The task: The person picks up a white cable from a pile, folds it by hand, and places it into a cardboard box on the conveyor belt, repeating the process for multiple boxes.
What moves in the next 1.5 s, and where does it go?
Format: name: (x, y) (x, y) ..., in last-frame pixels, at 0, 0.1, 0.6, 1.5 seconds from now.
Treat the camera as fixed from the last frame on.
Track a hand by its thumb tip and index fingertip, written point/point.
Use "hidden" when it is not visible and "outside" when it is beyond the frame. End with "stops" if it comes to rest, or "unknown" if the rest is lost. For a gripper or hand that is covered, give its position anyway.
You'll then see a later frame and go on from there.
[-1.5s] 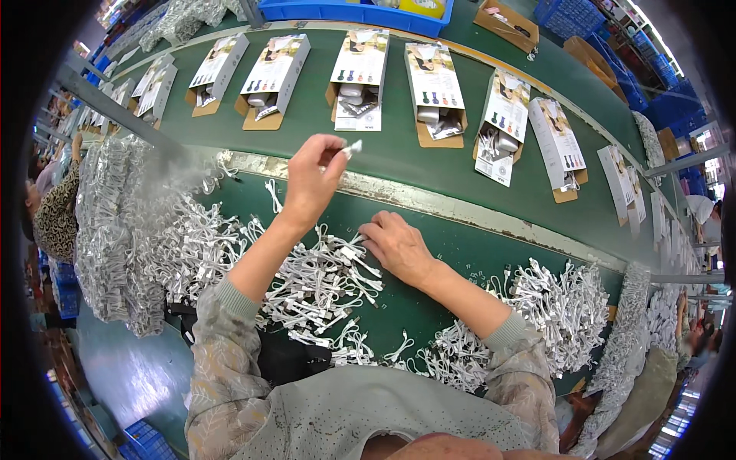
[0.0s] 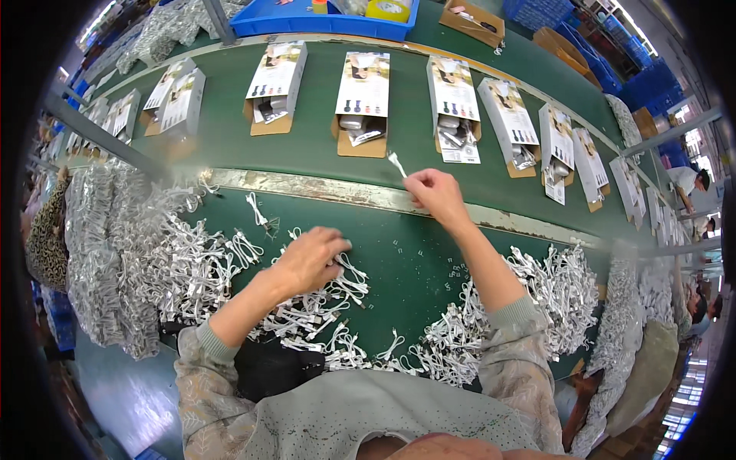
folded white cable: (399, 167) (386, 144) (412, 134) hidden
folded white cable: hidden hidden (328, 226) (415, 127)
left hand: (337, 260)/(345, 241) (334, 276)/(345, 262) (318, 238)/(319, 232) (305, 247)/(303, 246)
right hand: (407, 184)/(411, 182) (394, 157)/(394, 168) (375, 213)/(370, 192) (391, 129)/(396, 131)

